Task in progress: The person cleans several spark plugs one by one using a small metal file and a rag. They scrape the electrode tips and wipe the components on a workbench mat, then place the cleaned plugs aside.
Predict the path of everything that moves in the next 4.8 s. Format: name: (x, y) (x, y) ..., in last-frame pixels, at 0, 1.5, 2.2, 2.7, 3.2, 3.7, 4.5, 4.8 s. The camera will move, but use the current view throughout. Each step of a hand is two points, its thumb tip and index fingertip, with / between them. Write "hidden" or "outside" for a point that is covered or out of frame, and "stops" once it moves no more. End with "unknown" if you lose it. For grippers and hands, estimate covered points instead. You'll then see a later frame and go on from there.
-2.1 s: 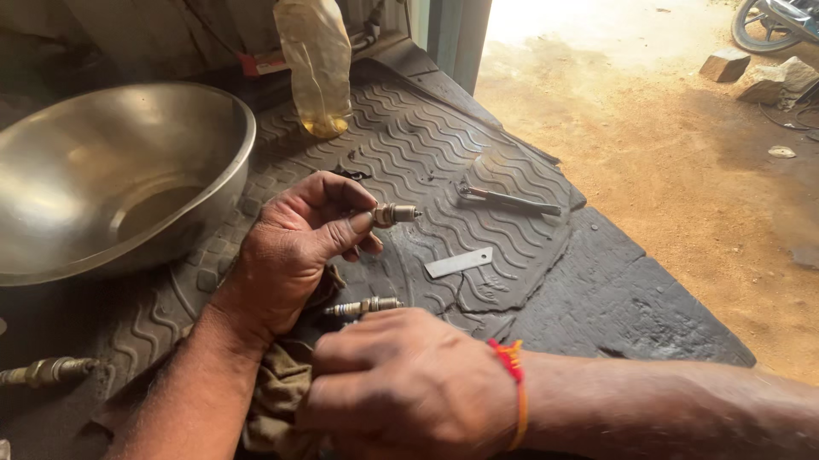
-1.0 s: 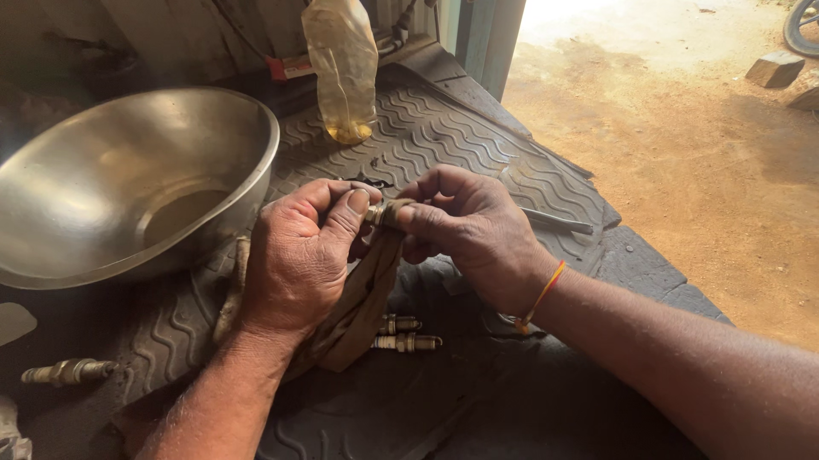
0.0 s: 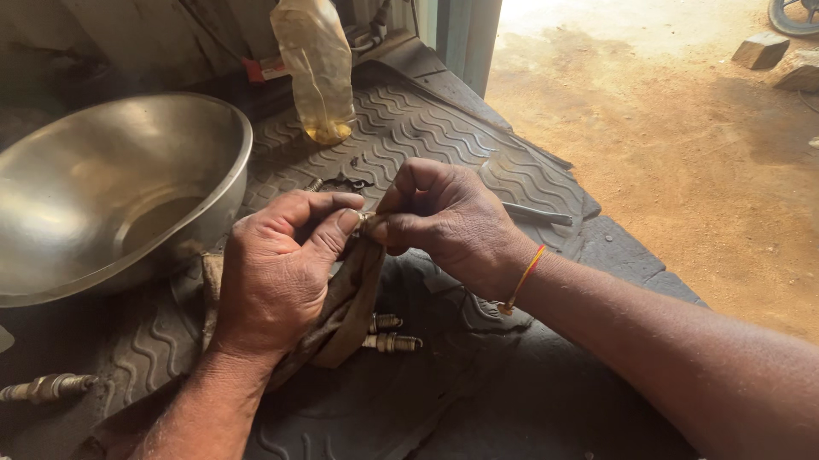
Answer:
spark plug with steel threads: (361, 221) (392, 242) (393, 233) (399, 238) (402, 241) stops
brown cloth rag: (339, 310) (234, 316) stops
flat metal blade with hole: hidden (445, 252) (446, 219) (445, 217) (440, 224) (434, 229) (428, 225) (446, 219)
left hand: (356, 215)/(357, 201) (399, 255)/(402, 238) (394, 240)/(401, 232) (398, 243)/(404, 241) (403, 245)/(403, 241) (407, 251)/(401, 243) (405, 250)/(401, 241) (408, 257)/(397, 239)
right hand: (375, 226)/(388, 219) (464, 258)/(458, 231) (462, 229)/(453, 197) (450, 235)/(450, 208) (449, 235)/(455, 225) (446, 249)/(453, 231) (443, 246)/(450, 233) (454, 227)/(466, 223)

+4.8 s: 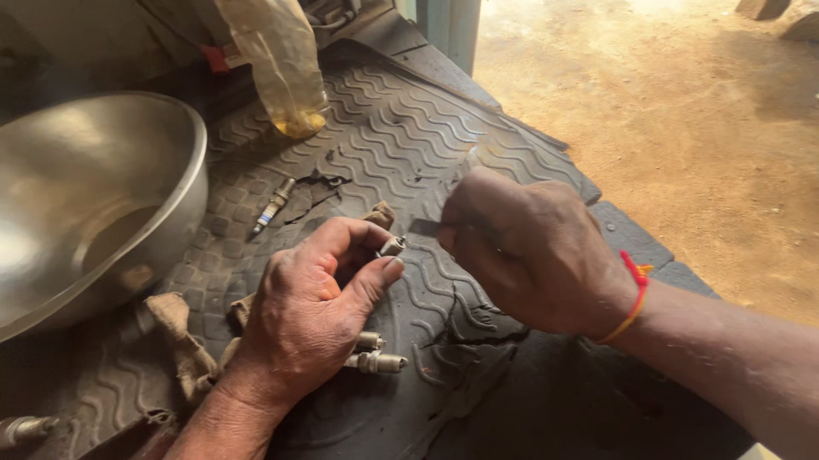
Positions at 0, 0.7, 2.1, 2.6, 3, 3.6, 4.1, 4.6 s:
spark plug with steel threads: (389, 249) (389, 257) (390, 263) (395, 268) (391, 261) (391, 271) (389, 276) (389, 283)
flat metal blade with hole: (429, 229) (423, 234) (410, 255) (415, 261) (425, 249) (411, 268) (410, 269) hidden
left hand: (392, 264)/(378, 244) (394, 270)/(386, 242) (392, 268)/(396, 255) (394, 274)/(399, 257) (392, 267)/(399, 250) (393, 271)/(402, 258) (382, 261)/(398, 260) (389, 256)/(392, 274)
right hand: (442, 231)/(455, 225) (440, 235)/(443, 226) (420, 266)/(423, 255) (434, 269)/(429, 261) (440, 253)/(433, 241) (424, 271)/(414, 261) (427, 275)/(414, 265) (426, 287)/(416, 282)

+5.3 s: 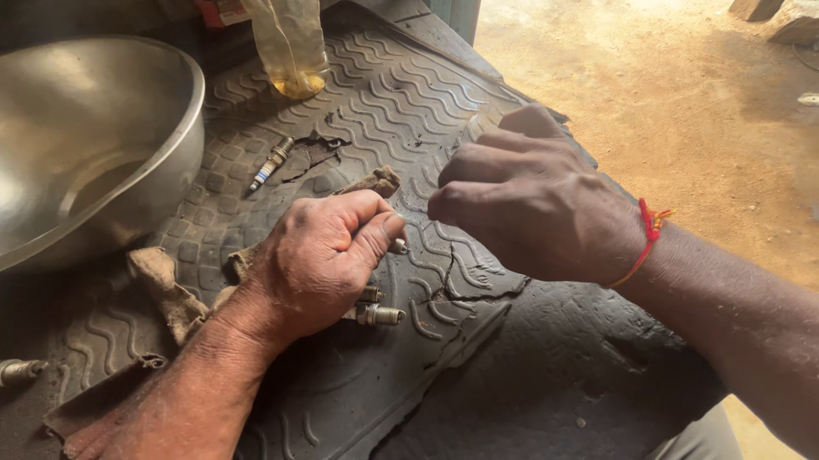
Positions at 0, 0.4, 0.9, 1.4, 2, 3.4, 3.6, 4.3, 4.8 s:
spark plug with steel threads: (394, 245) (394, 245) (380, 224) (379, 226) (373, 208) (393, 232) (413, 244) (144, 104) (95, 116)
brown cloth rag: (183, 304) (183, 304) (183, 304) (183, 304) (183, 304) (183, 304) (183, 304) (214, 292) outside
flat metal blade with hole: hidden hidden (418, 219) (440, 168) (417, 194) (415, 292) stops
left hand: (399, 220)/(380, 243) (396, 217)/(379, 240) (376, 189)/(380, 227) (378, 185)/(385, 228) (377, 210)/(391, 217) (391, 237)/(392, 237) (416, 249)/(416, 239) (157, 104)/(166, 127) (97, 155)/(61, 137)
right hand: (448, 221)/(439, 219) (448, 245)/(429, 240) (428, 232)/(446, 224) (439, 178)/(468, 172) (428, 214)/(436, 196) (455, 181)/(460, 169) (445, 205)/(446, 190) (503, 37)/(492, 49) (484, 79)/(469, 86)

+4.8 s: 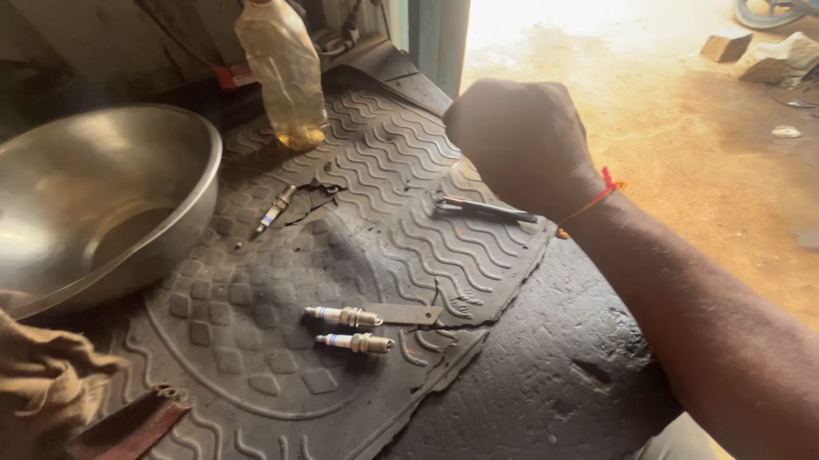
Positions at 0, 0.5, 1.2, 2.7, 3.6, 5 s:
spark plug with steel threads: (158, 175) (119, 188) (291, 229) (367, 225) (368, 225) hidden
brown cloth rag: (45, 383) (148, 377) (177, 326) (219, 297) stops
folded reddish-brown sandpaper: (134, 428) (134, 428) hidden (402, 196) (372, 213) (389, 249)
left hand: (165, 206)/(137, 193) (164, 206)/(139, 189) (299, 218)/(294, 215) (363, 225)/(365, 232) (364, 227)/(366, 227) (382, 246)/(389, 234)
right hand: (469, 125)/(457, 132) (361, 329)/(349, 328) outside/(307, 439) (404, 192)/(400, 193) (394, 228)/(377, 209) (393, 232)/(382, 208)

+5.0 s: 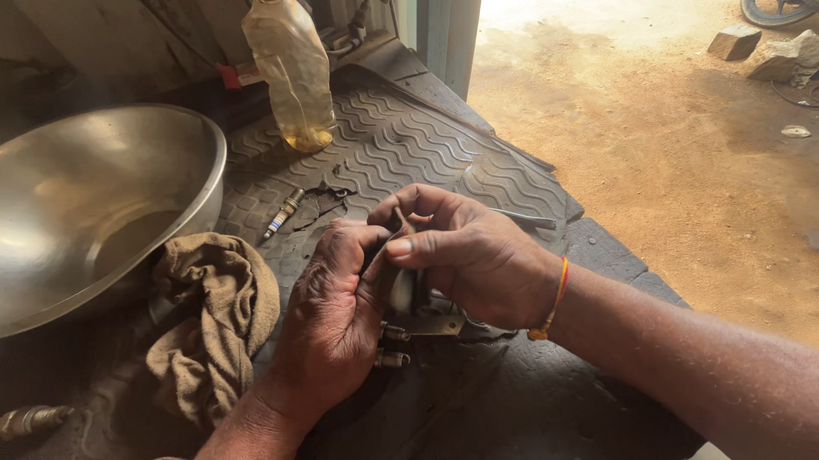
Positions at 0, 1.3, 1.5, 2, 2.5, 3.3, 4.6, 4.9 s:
spark plug with steel threads: hidden hidden (382, 248) (384, 253) (397, 264) (379, 261) stops
folded reddish-brown sandpaper: (397, 262) (426, 271) (428, 261) (430, 257) (424, 233) (453, 277) (420, 272) (421, 280)
white spark plug with blue bands: (390, 332) (390, 332) (390, 332) (390, 332) (390, 332) (389, 314) (402, 313) (402, 313)
white spark plug with blue bands: (381, 359) (381, 359) (381, 359) (381, 359) (381, 359) (378, 342) (406, 378) (406, 378)
left hand: (388, 257)/(395, 245) (396, 260)/(399, 250) (384, 251)/(392, 246) (376, 256)/(392, 256) (390, 268)/(408, 265) (366, 247)/(384, 255) (368, 241)/(386, 258) (375, 243)/(394, 261)
right hand: (400, 243)/(387, 216) (404, 220)/(405, 219) (410, 209)/(409, 206) (411, 206)/(410, 213) (405, 185)/(412, 185) (421, 223)/(404, 218) (390, 212)/(391, 215) (380, 225)/(383, 230)

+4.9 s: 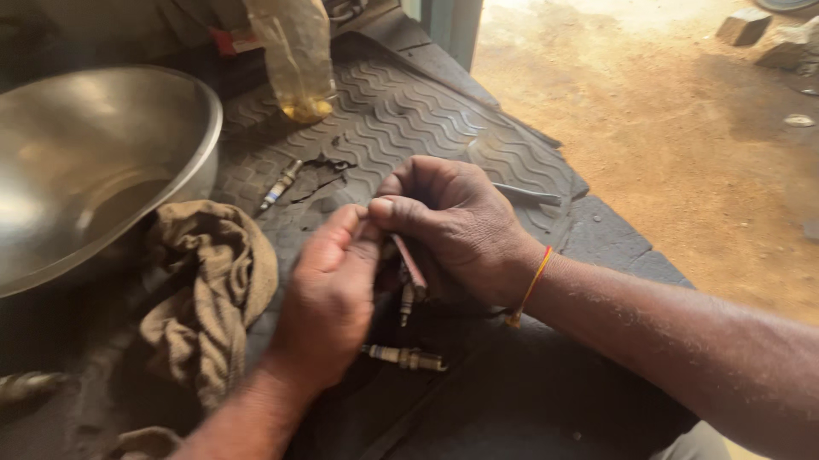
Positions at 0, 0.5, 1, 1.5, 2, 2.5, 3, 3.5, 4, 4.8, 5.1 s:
spark plug with steel threads: (383, 244) (383, 241) (383, 238) (379, 235) (381, 235) (383, 235) (389, 243) (379, 222) (373, 232) (363, 249) (356, 226)
folded reddish-brown sandpaper: (420, 262) (419, 272) (457, 214) (445, 259) (405, 266) (445, 249) (434, 264) (431, 259) (408, 245) (397, 251) (428, 264)
left hand: (373, 223)/(392, 242) (364, 220)/(387, 240) (380, 244)/(389, 242) (365, 228)/(393, 236) (360, 219)/(388, 242) (369, 219)/(393, 237) (396, 252)/(412, 250) (394, 235)/(414, 238) (383, 230)/(390, 236) (357, 226)/(354, 218) (352, 232)/(336, 203)
right hand: (378, 204)/(381, 210) (377, 207)/(384, 218) (435, 162)/(424, 165) (413, 211)/(403, 199) (379, 226)/(377, 221) (413, 198)/(405, 195) (403, 221)/(403, 207) (396, 214)/(393, 210) (394, 219)/(393, 195) (384, 268)/(378, 235) (387, 253)/(389, 231)

